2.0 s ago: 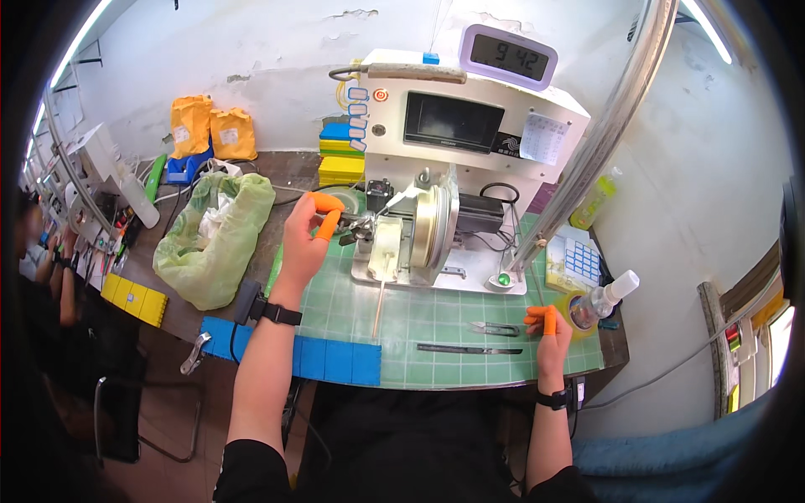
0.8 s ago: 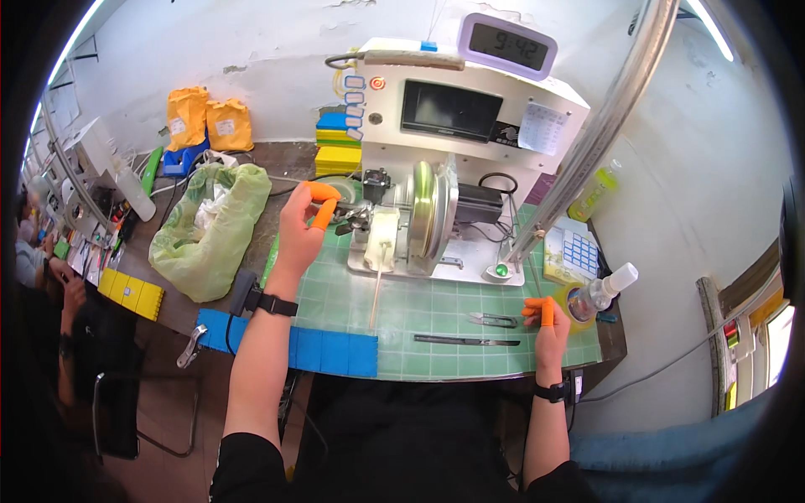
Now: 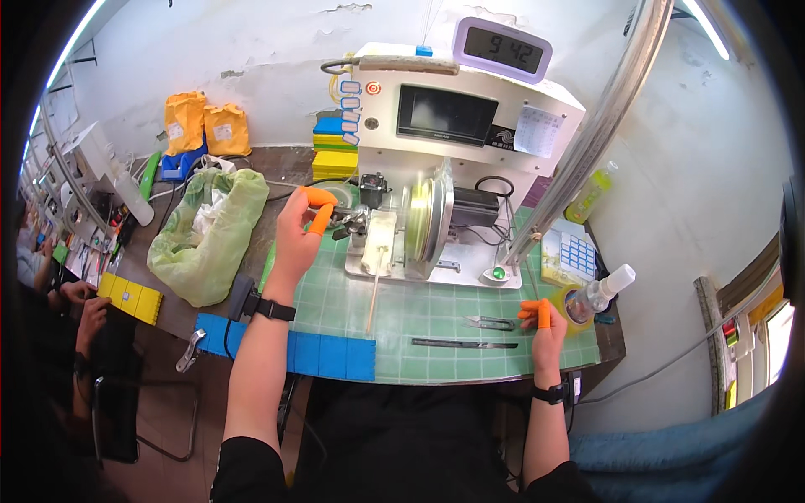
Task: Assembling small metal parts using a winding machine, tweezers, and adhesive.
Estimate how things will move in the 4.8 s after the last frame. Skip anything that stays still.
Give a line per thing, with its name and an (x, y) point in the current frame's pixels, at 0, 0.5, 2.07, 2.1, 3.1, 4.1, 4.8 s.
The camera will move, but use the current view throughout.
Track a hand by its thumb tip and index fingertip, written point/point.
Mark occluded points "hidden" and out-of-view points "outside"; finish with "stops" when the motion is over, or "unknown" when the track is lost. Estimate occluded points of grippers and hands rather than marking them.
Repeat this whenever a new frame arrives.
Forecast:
small metal thread snips: (491, 323) (491, 323) (491, 323) (491, 323) (483, 326) (374, 329) (381, 237)
left hand: (328, 210)/(331, 204) (326, 208)/(328, 201) (327, 210)/(329, 204) (328, 210)/(330, 204) (349, 217)/(351, 212) (360, 222)/(359, 219) (362, 221)/(360, 218)
right hand: (544, 301)/(524, 305) (543, 301)/(523, 303) (543, 302)/(523, 304) (544, 302)/(524, 304) (502, 325)/(499, 308) (375, 332)/(368, 330) (397, 238)/(372, 251)

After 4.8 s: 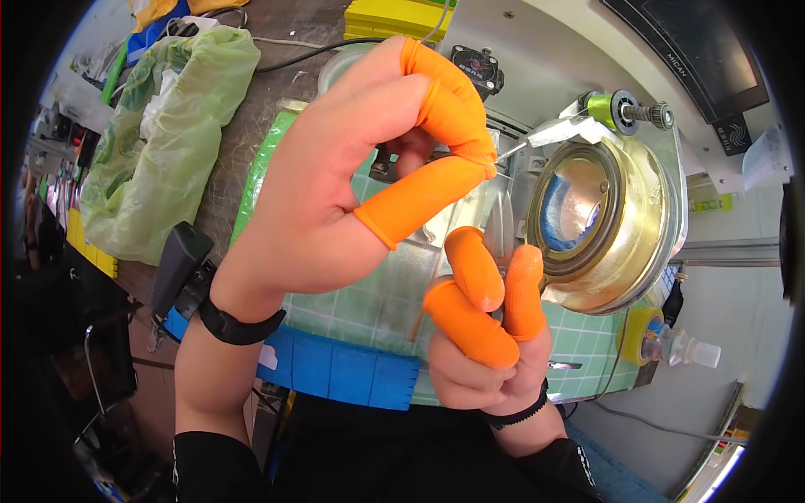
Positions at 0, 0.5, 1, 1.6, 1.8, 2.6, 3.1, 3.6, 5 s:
small metal thread snips: (501, 236) (484, 229) (452, 281) (569, 362) (572, 328) (553, 329) (556, 336) stops
left hand: (460, 178)/(458, 169) (457, 180)/(461, 167) (426, 166)/(439, 153) (323, 107)/(340, 83) (238, 162)/(255, 139) (228, 286)/(236, 267) (334, 173)/(404, 96) (388, 171)/(420, 119) (443, 179)/(441, 154)
right hand: (529, 238)/(484, 294) (510, 214)/(462, 243) (483, 273)/(428, 349) (547, 372)/(548, 362) (562, 336)/(568, 323) (541, 359)/(546, 338) (429, 352)/(436, 275) (472, 165)/(469, 156) (469, 172)/(466, 163)

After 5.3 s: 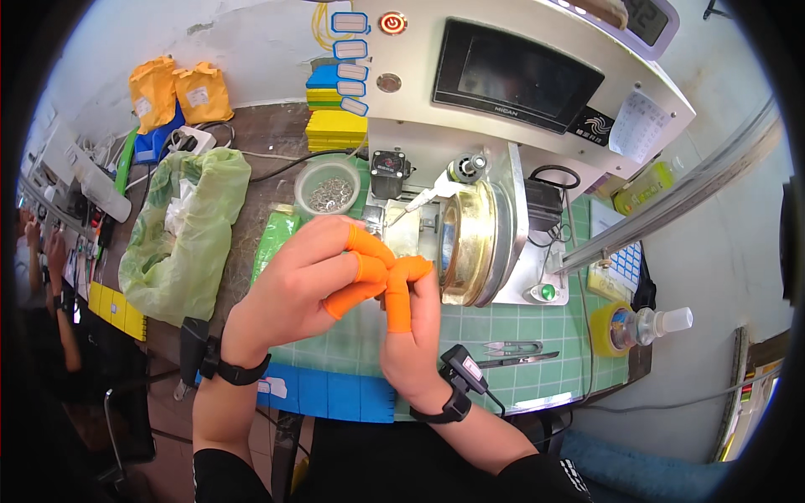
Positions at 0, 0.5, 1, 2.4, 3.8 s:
small white glue bottle: (672, 319) (672, 319) (692, 321) (517, 209) (690, 312)
tiny wire-wound metal part: (386, 277) (397, 246) (395, 255) (401, 256) hidden
left hand: (374, 280)/(373, 267) (367, 249)/(373, 244) (384, 262)/(379, 252) (389, 267)/(382, 251) (337, 259)/(332, 247)
right hand: (388, 281)/(383, 275) (477, 424)/(474, 420) (690, 315)/(692, 299) (503, 220)/(506, 169) (684, 308)/(687, 297)

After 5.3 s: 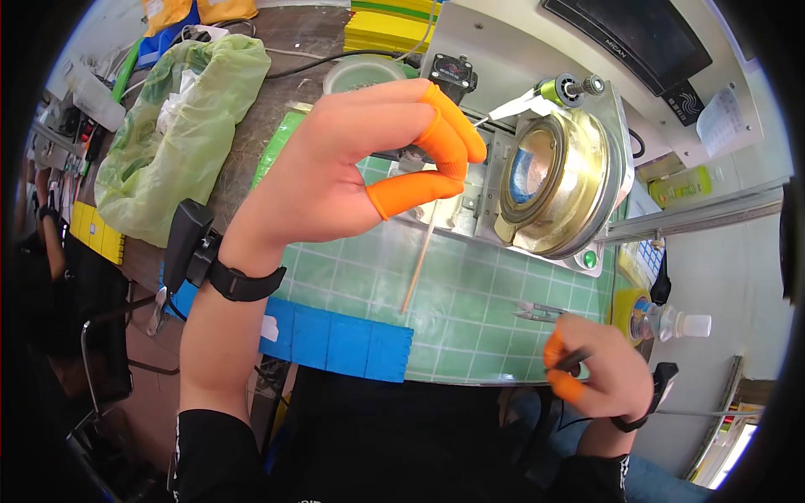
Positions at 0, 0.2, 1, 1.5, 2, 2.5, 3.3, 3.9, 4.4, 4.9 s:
slim black utility knife: (574, 360) (670, 356) (629, 229) (611, 233) (603, 242) (608, 347) (540, 332) stops
tiny wire-wound metal part: (463, 186) (461, 184) (469, 182) (468, 180) (466, 185) (462, 183) hidden hidden hidden (502, 471)
left hand: (444, 188)/(440, 174) (441, 189)/(437, 175) (450, 191)/(446, 175) (444, 191)/(444, 173) (443, 190)/(445, 170) (441, 187)/(442, 173) (539, 188)/(551, 182) (63, 362)/(53, 354) unknown
right hand: (554, 380)/(551, 359) (690, 373)/(692, 342) (534, 233)/(554, 169) (513, 247)/(540, 176) (497, 246)/(521, 182) (586, 353)/(600, 319) (663, 230)/(679, 228) (665, 302)/(683, 280) (634, 446)/(640, 363) outside/(569, 442)

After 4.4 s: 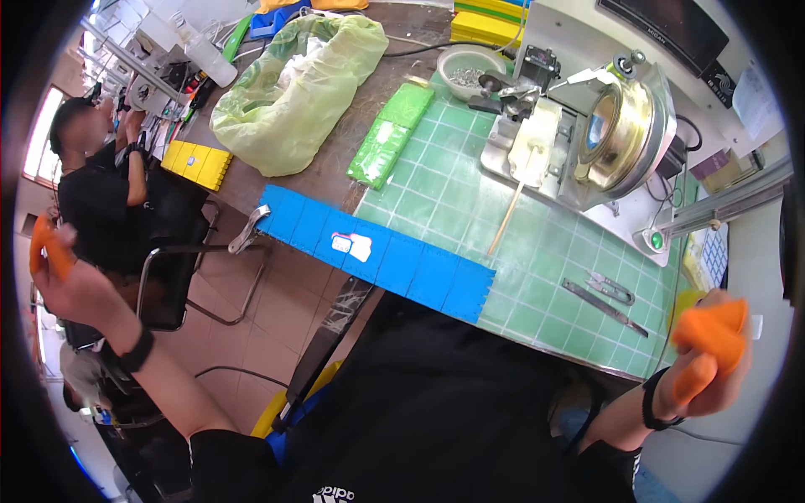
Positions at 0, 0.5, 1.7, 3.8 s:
left hand: (71, 239)/(62, 232) (540, 384)/(550, 368) (543, 392)/(560, 379) (544, 397)/(564, 374)
right hand: (693, 379)/(695, 310) (639, 465)/(630, 368) (557, 388)/(574, 362) (551, 417)/(570, 385)

